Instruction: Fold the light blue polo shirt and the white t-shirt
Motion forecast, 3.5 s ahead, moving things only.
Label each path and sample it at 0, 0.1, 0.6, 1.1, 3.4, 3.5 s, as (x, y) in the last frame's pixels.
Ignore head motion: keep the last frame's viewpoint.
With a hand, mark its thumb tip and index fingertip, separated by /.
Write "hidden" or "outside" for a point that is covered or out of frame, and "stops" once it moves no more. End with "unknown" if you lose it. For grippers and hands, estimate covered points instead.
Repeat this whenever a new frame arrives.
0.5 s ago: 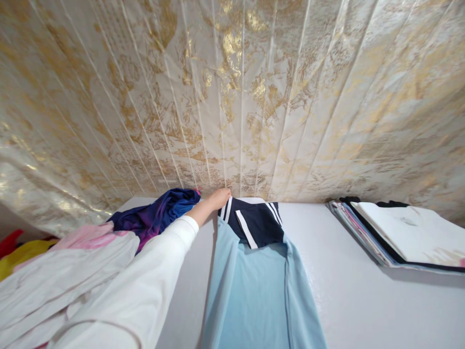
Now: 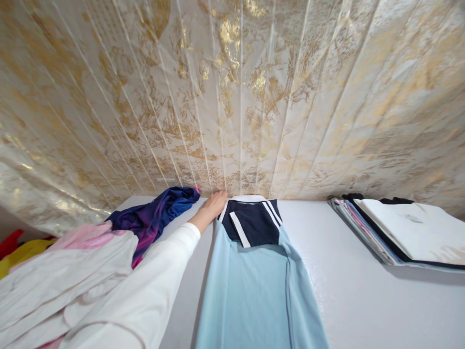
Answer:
light blue polo shirt with navy sleeves: (257, 281) (258, 282) (254, 282) (268, 271) (265, 289) (265, 289)
left hand: (230, 203)/(229, 197) (231, 202)/(229, 196) (216, 236)/(218, 220) (238, 248)/(231, 232) unknown

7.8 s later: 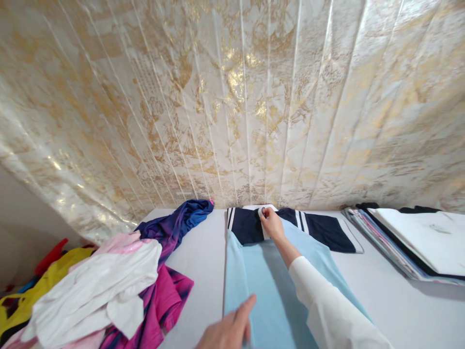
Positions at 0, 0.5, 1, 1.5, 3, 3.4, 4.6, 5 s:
light blue polo shirt with navy sleeves: (270, 283) (271, 269) (269, 265) (272, 267) (297, 321) stops
left hand: (251, 347)/(254, 308) (238, 232)/(232, 212) (229, 230)/(229, 229) (188, 200)/(193, 211) outside unknown
right hand: (259, 211)/(262, 209) (266, 215)/(268, 212) (265, 215)/(268, 211) (265, 214)/(269, 210) outside/(252, 340) outside outside/(352, 322) (351, 258)/(348, 244)

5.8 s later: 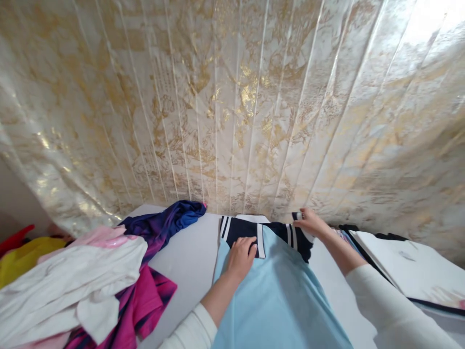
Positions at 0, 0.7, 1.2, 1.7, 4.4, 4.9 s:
light blue polo shirt with navy sleeves: (270, 293) (256, 290) (259, 283) (259, 284) (257, 314) (257, 314)
left hand: (255, 245)/(258, 239) (253, 244)/(251, 233) (255, 249)/(252, 228) (255, 250)/(255, 231) outside unknown
right hand: (294, 222)/(298, 212) (269, 226)/(270, 223) (273, 222)/(275, 218) (277, 237)/(271, 224) (283, 280)/(276, 261) (278, 274)/(274, 253)

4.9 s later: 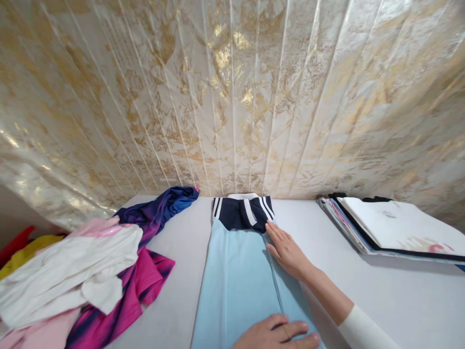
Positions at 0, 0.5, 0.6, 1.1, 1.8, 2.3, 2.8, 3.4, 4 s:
light blue polo shirt with navy sleeves: (246, 271) (246, 271) (246, 271) (250, 284) (245, 284) (246, 258) (243, 239) stops
right hand: (267, 243)/(264, 225) (258, 226)/(260, 213) (259, 229)/(261, 215) (258, 248)/(263, 229) (289, 294)/(277, 276) (288, 272)/(276, 260) (297, 281)/(296, 286) (295, 276)/(298, 287) (294, 276)/(296, 284)

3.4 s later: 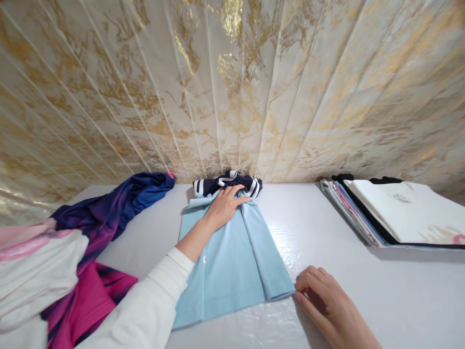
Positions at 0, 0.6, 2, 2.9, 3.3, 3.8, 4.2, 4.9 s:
light blue polo shirt with navy sleeves: (230, 242) (230, 243) (223, 250) (222, 256) (221, 263) (219, 266) (221, 263) (223, 262)
left hand: (236, 203)/(251, 198) (239, 205)/(250, 197) (255, 240)/(259, 240) (220, 312)/(235, 289) (188, 315)/(203, 304) outside/(188, 328) outside/(175, 336) (192, 340)/(205, 338)
right hand: (298, 290)/(302, 304) (297, 290)/(299, 300) (307, 317)/(291, 310) (294, 312)/(281, 318) (283, 307)/(270, 309) (278, 321)/(268, 323) (275, 314)/(266, 317) (246, 332)/(234, 334)

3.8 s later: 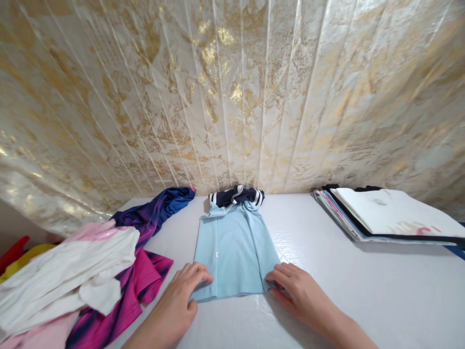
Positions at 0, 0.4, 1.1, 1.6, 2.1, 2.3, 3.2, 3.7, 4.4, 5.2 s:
left hand: (186, 304)/(212, 286) (189, 300)/(204, 290) (216, 295)/(225, 292) (223, 295)/(227, 294) (226, 299)/(228, 303) (224, 304)/(228, 307) (268, 294)/(275, 283) (259, 244)/(269, 244) (259, 228)/(262, 218) (251, 225)/(261, 222)
right hand: (276, 286)/(269, 287) (274, 281)/(268, 284) (253, 292)/(244, 292) (246, 286)/(243, 293) (250, 295)/(245, 301) (256, 285)/(248, 289) (292, 272)/(284, 273) (294, 289)/(296, 296) (300, 297)/(299, 302) (298, 292)/(293, 302)

